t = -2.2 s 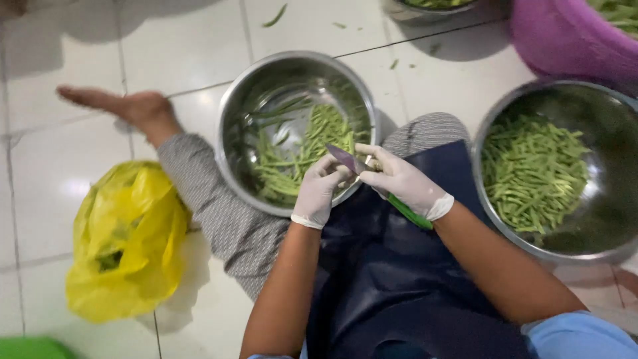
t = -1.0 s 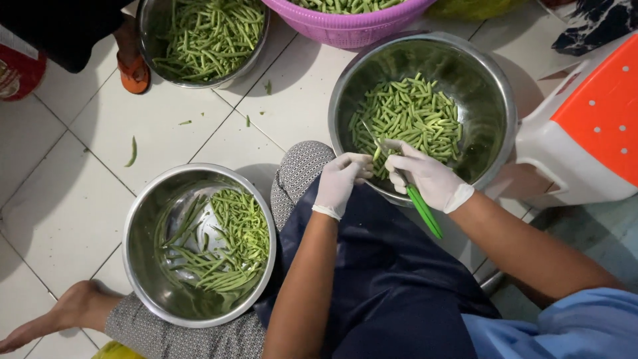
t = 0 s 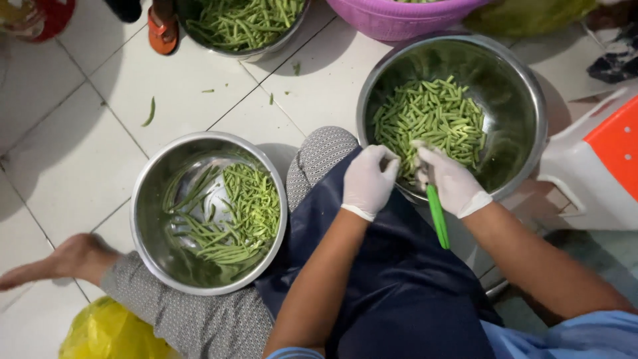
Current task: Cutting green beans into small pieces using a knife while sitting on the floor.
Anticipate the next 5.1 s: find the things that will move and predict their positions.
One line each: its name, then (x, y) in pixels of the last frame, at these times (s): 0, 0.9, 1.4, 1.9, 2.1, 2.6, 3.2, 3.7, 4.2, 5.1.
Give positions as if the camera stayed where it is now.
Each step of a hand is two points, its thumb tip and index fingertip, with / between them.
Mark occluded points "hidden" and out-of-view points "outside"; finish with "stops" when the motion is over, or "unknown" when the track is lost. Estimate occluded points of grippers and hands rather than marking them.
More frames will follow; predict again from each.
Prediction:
green-handled knife: (430, 186) (357, 206) (250, 250) (231, 264) (225, 264) (240, 260) (237, 262) (238, 248) (249, 265) (256, 254)
green bean: hidden hidden (214, 245) (217, 264) (226, 260) (203, 267) (204, 268) (223, 261) (218, 265) (219, 268)
left hand: (396, 164)/(394, 164) (232, 247)/(233, 247) (221, 253)/(225, 247) (229, 271)/(229, 263) (229, 268)/(230, 261) (204, 270)/(200, 260) (203, 279)/(200, 272) (231, 279)/(229, 273) (225, 282)/(224, 275) (220, 283)/(223, 275)
right hand: (420, 148)/(417, 148) (346, 177)/(327, 176) (226, 249)/(213, 227) (202, 259)/(202, 253) (198, 251)/(197, 255) (209, 241)/(202, 242) (217, 260)/(209, 245) (207, 233)/(208, 228) (220, 259)/(215, 249) (229, 244)/(226, 238)

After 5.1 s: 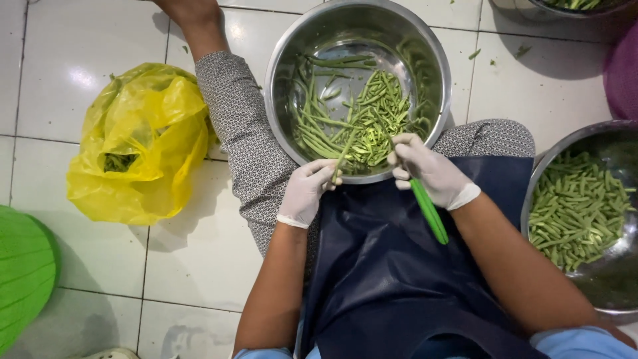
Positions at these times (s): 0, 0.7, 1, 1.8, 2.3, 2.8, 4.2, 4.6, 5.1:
green-handled knife: (411, 177) (484, 184) (489, 178) (461, 196) (461, 227) (460, 201) (558, 229) (451, 186) (383, 143)
green bean: (344, 154) (338, 152) (337, 151) (339, 154) (343, 150) (446, 150) hidden hidden hidden
left hand: (335, 167)/(340, 162) (330, 169)/(334, 162) (329, 168)/(333, 162) (333, 167)/(336, 162) (338, 165)/(341, 159) (433, 166)/(436, 156) (362, 121)/(367, 119) (331, 113)/(333, 115) (351, 134)/(346, 137)
right hand: (396, 147)/(392, 138) (442, 167)/(437, 151) (459, 185)/(458, 155) (450, 168)/(437, 163) (457, 190)/(435, 180) (448, 190)/(451, 151) (593, 195)/(557, 175) (455, 149)/(430, 127) (365, 137)/(372, 106)

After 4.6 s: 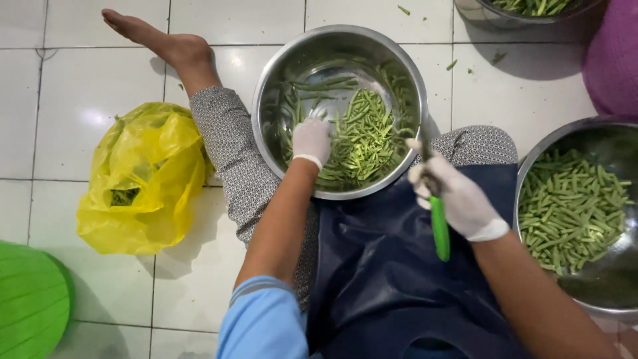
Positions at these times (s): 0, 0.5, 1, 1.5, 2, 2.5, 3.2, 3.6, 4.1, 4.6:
green-handled knife: (434, 192) (368, 158) (363, 161) (369, 160) (370, 165) (358, 165) (366, 183) (390, 152) (380, 142) (407, 192)
green bean: hidden (339, 142) (343, 147) (334, 147) (290, 138) (319, 140) (321, 161) (313, 188) (310, 189) (377, 159)
left hand: (323, 133)/(326, 135) (339, 151)/(334, 154) (338, 157)/(332, 162) (335, 153)/(336, 148) (290, 140)/(291, 131) (322, 143)/(322, 134) (322, 157)/(323, 144) (310, 185)/(320, 171) (307, 190)/(315, 171) (371, 174)/(369, 164)
right hand: (432, 158)/(410, 139) (350, 153)/(355, 124) (347, 154)/(352, 139) (360, 124)/(347, 143) (360, 129)/(347, 166) (350, 132)/(334, 154) (339, 174)/(340, 169) (363, 126)/(354, 117) (372, 124)/(361, 119) (398, 187)/(383, 153)

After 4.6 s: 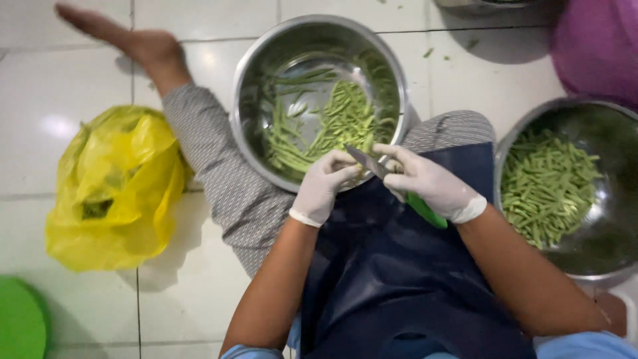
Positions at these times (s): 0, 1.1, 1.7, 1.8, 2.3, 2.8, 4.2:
green-handled knife: (397, 186) (572, 228) (488, 211) (473, 206) (449, 201) (428, 193) (379, 157)
bunch of green beans: hidden (315, 146) (301, 163) (300, 163) (304, 171) (309, 170) (314, 116)
left hand: (360, 170)/(357, 160) (541, 193)/(542, 186) (299, 155)/(299, 152) (298, 151)/(294, 148) (299, 172)/(299, 160) (326, 179)/(318, 169) (324, 132)/(316, 128)
right hand: (388, 182)/(371, 148) (592, 205)/(578, 191) (491, 187)/(462, 173) (472, 181)/(445, 168) (446, 179)/(420, 168) (421, 172)/(402, 155) (351, 140)/(354, 142)

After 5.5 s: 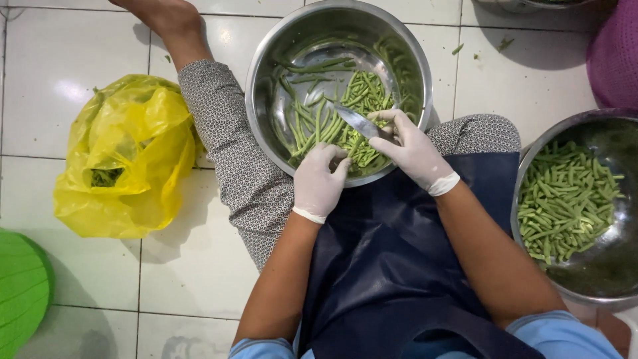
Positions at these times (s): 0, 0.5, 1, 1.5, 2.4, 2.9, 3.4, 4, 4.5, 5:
green-handled knife: (387, 143) (392, 153) (388, 158) (374, 164) (373, 166) (371, 177) (375, 166) (418, 127) (409, 148) (386, 134)
bunch of green beans: (319, 128) (319, 128) (319, 128) (319, 128) (319, 128) (319, 128) (319, 128) (319, 128) (329, 122) (331, 122)
green bean: (351, 150) (358, 143) (306, 119) (323, 121) (323, 137) (322, 151) (320, 173) hidden hidden hidden
left hand: (350, 164)/(346, 159) (349, 162)/(346, 156) (317, 128)/(314, 128) (333, 131)/(334, 124) (308, 114)/(327, 105) (315, 135)/(336, 118) (316, 144)/(333, 127) (289, 130)/(284, 127) (321, 127)/(317, 122) (333, 133)/(326, 122)
right hand: (372, 139)/(374, 116) (387, 117)/(372, 131) (386, 119)/(361, 122) (373, 122)/(354, 149) (361, 134)/(352, 160) (357, 144)/(351, 154) (359, 164)/(351, 154) (412, 82)/(409, 106) (397, 108)/(389, 99) (376, 103)/(361, 90)

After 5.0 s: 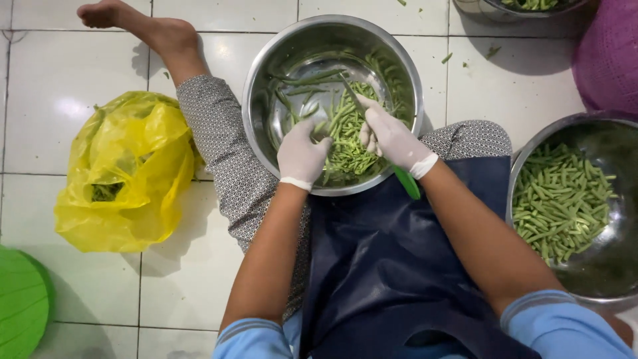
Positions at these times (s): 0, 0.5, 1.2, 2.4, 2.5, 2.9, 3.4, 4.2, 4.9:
green-handled knife: (382, 140) (377, 134) (375, 155) (397, 146) (400, 146) (396, 143) (389, 144) (384, 143) (391, 150)
bunch of green beans: (327, 125) (327, 131) (311, 117) (329, 139) (332, 136) (347, 118) (345, 125) (338, 124) (317, 128)
left hand: (330, 139)/(323, 128) (334, 148)/(326, 148) (334, 122)/(323, 119) (326, 139)/(331, 130) (330, 142)/(329, 133) (346, 135)/(341, 127) (349, 140)/(345, 130) (342, 134)/(345, 119) (341, 129)/(340, 122)
right hand: (371, 110)/(357, 98) (366, 109)/(355, 110) (365, 108)/(349, 144) (396, 107)/(372, 116) (400, 108)/(376, 113) (395, 105)/(373, 111) (383, 110)/(368, 121) (379, 110)/(364, 130) (372, 119)/(372, 149)

